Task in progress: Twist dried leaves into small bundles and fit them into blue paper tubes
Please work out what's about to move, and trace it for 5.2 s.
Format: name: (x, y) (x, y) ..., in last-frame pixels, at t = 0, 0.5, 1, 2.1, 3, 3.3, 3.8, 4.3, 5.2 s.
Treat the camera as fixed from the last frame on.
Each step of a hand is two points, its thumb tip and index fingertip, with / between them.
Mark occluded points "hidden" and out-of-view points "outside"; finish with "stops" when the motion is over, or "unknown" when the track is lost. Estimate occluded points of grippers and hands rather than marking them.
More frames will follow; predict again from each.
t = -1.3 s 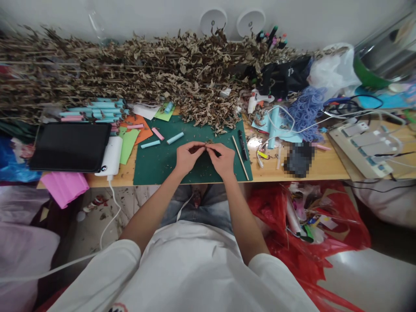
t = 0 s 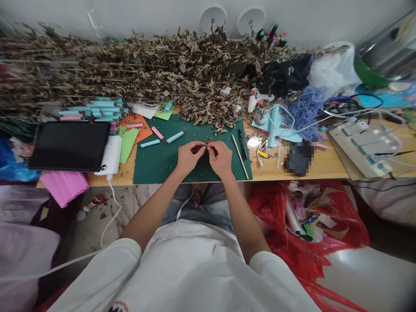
small bundle of dried leaves: (207, 146) (207, 145) (208, 144) (206, 146) (206, 146) (206, 146) (203, 145) (208, 139) (195, 142)
blue paper tube: (175, 137) (175, 137) (175, 137) (175, 137) (184, 136) (187, 136) (191, 146) (196, 143) (191, 147)
left hand: (205, 148)/(206, 146) (205, 149)/(207, 149) (205, 148)/(208, 144) (201, 154)/(206, 137) (181, 140)/(183, 132) (185, 139)/(189, 134) (194, 148)/(194, 145) stops
right hand: (209, 147)/(206, 148) (210, 148)/(207, 149) (212, 145)/(209, 145) (221, 138)/(216, 137) (218, 142)/(214, 137) (208, 146)/(204, 138) (204, 143)/(200, 144) (213, 138)/(209, 137) (194, 143)/(195, 133)

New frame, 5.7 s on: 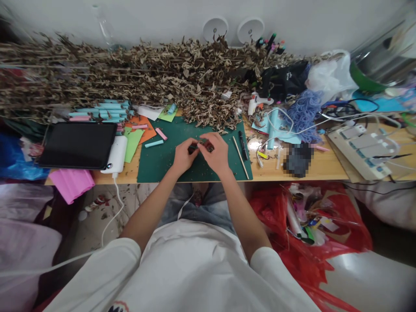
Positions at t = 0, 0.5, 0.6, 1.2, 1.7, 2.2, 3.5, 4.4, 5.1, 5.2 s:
right hand: (200, 144)/(199, 138) (202, 145)/(204, 145) (201, 145)/(202, 146) (202, 146)/(199, 145) (214, 149)/(214, 142) (218, 142)/(214, 140) (202, 142)/(203, 140) (203, 141)/(200, 140) (200, 149)/(198, 144) (201, 149)/(198, 145)

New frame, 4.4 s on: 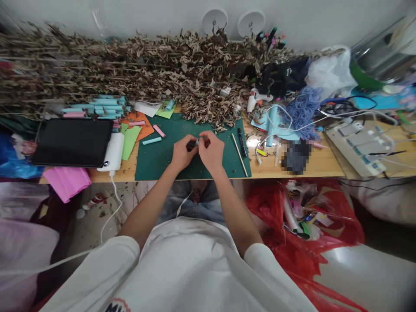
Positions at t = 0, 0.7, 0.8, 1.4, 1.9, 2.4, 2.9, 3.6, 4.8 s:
thin wooden stick: (239, 155) (239, 155) (239, 155) (239, 155) (239, 155) (239, 155) (239, 155) (239, 155) (216, 124)
right hand: (203, 138)/(200, 137) (200, 146)/(198, 141) (200, 146)/(198, 142) (223, 154)/(220, 148) (215, 144)/(211, 137) (214, 136)/(213, 133) (201, 143)/(199, 139) (208, 138)/(205, 138) (226, 115)/(220, 120)

